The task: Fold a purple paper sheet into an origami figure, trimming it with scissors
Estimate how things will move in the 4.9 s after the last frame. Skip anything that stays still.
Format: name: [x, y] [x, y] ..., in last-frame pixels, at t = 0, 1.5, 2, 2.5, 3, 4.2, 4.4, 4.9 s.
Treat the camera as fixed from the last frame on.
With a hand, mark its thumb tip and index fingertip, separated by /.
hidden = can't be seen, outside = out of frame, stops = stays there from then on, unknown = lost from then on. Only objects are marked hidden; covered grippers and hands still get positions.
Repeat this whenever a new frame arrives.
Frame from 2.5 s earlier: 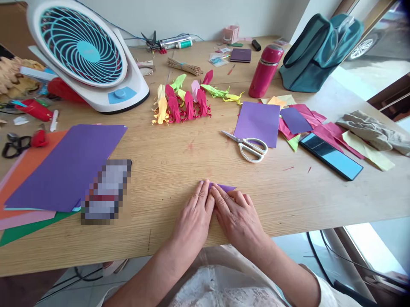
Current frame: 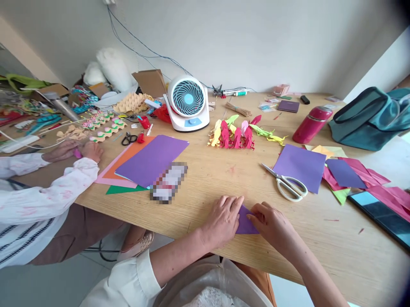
folded purple origami paper: [245, 222] [232, 195] [233, 193] [237, 193] [240, 196] [243, 187] [245, 186] [247, 183]
left hand: [238, 214]/[244, 198] [239, 180]/[234, 186] [238, 180]/[235, 186] [238, 180]/[232, 186] [241, 185]/[233, 191] [236, 178]/[228, 183] [235, 178]/[228, 184] [234, 175]/[227, 181]
right hand: [250, 213]/[254, 220] [240, 187]/[247, 197] [240, 185]/[246, 193] [242, 184]/[245, 193] [242, 182]/[244, 190] [249, 175]/[252, 185] [250, 174]/[255, 185] [252, 174]/[258, 186]

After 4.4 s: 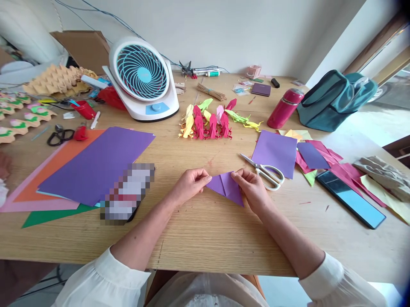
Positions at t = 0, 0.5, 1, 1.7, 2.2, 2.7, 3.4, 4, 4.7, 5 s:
folded purple origami paper: [226, 186] [228, 181] [230, 180] [228, 173] [223, 177] [215, 171] [210, 170] [217, 180] [213, 198] [213, 204]
left hand: [214, 178]/[206, 184] [212, 175]/[204, 181] [211, 176]/[203, 181] [202, 161]/[202, 170] [211, 170]/[207, 173] [205, 165]/[199, 168] [203, 164]/[197, 168] [212, 171]/[205, 175] [216, 185]/[214, 171] [210, 183]/[211, 185]
right hand: [230, 172]/[236, 182] [233, 172]/[240, 183] [235, 171]/[242, 182] [237, 172]/[241, 183] [232, 176]/[234, 184] [225, 182]/[229, 192] [221, 192]/[228, 199] [233, 176]/[232, 171] [224, 196]/[223, 194] [227, 202]/[225, 204]

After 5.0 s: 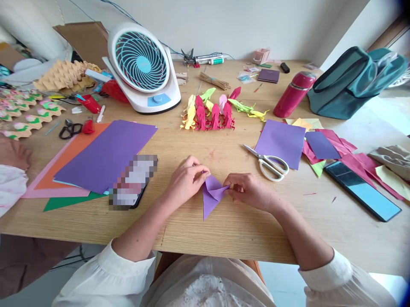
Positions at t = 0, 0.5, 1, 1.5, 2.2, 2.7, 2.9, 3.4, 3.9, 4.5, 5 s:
folded purple origami paper: [213, 194] [223, 206] [221, 206] [222, 205] [225, 204] [225, 208] [224, 207] [222, 203] [223, 198] [227, 185] [227, 179]
left hand: [210, 173]/[211, 175] [223, 214]/[222, 200] [223, 210]/[223, 196] [222, 207]/[222, 194] [223, 199]/[220, 195] [222, 201]/[220, 196] [222, 203]/[219, 194] [212, 197]/[211, 193] [207, 192]/[206, 194] [214, 183]/[212, 177] [216, 175]/[214, 174]
right hand: [227, 191]/[225, 194] [235, 195]/[228, 198] [235, 197]/[229, 198] [232, 198]/[233, 201] [228, 201]/[229, 196] [223, 200]/[230, 202] [225, 199]/[233, 201] [225, 198]/[231, 200] [227, 196]/[229, 194] [233, 183]/[236, 181] [235, 176]/[237, 177]

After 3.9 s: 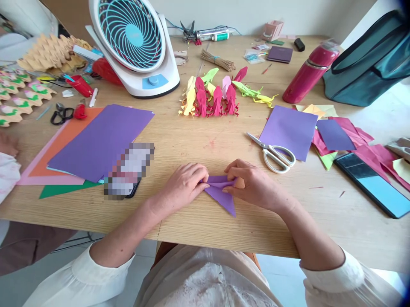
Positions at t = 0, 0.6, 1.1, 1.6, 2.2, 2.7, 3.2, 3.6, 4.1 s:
folded purple origami paper: [222, 190] [227, 177] [227, 170] [226, 173] [222, 187] stops
left hand: [206, 183]/[204, 185] [213, 174]/[211, 168] [215, 166]/[214, 165] [209, 165]/[206, 163] [207, 173]/[209, 173] [206, 172]/[206, 173] [204, 169]/[203, 172] stops
right hand: [227, 188]/[229, 186] [233, 174]/[237, 173] [236, 168]/[238, 169] [234, 171]/[236, 172] [230, 187]/[228, 184] [225, 182]/[231, 186] [226, 179]/[231, 184] stops

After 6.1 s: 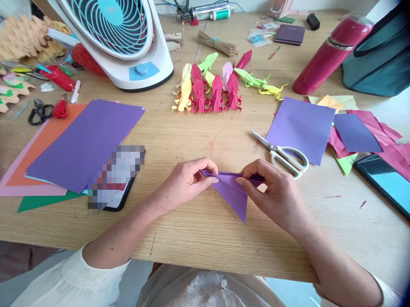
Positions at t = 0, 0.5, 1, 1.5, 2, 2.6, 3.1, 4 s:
folded purple origami paper: [233, 189] [230, 184] [227, 182] [226, 180] [226, 183] [226, 182] [226, 181] [229, 181]
left hand: [217, 178]/[216, 179] [210, 171]/[205, 171] [212, 168]/[205, 163] [205, 168]/[200, 165] [197, 169]/[198, 169] [203, 172]/[202, 168] [202, 172]/[201, 167] [203, 170]/[199, 171]
right hand: [241, 180]/[243, 183] [240, 179]/[246, 185] [241, 182]/[245, 186] [241, 184]/[246, 187] [240, 186]/[246, 189] [242, 186]/[248, 190] stops

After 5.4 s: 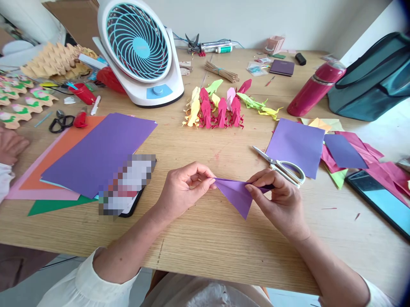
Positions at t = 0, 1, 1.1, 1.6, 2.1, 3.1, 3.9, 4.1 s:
folded purple origami paper: [237, 194] [234, 195] [234, 196] [236, 194] [235, 191] [235, 194] [242, 203] [243, 206]
left hand: [214, 181]/[213, 182] [218, 185]/[215, 183] [218, 185]/[215, 183] [220, 182]/[213, 176] [218, 177]/[211, 179] [216, 176]/[208, 181] [222, 193]/[225, 192] [226, 200]/[227, 198]
right hand: [248, 187]/[256, 193] [247, 189]/[245, 191] [247, 189]/[244, 192] [250, 191]/[244, 191] [252, 192]/[246, 191] [246, 186]/[242, 187] [247, 191]/[238, 192] [245, 195]/[236, 196]

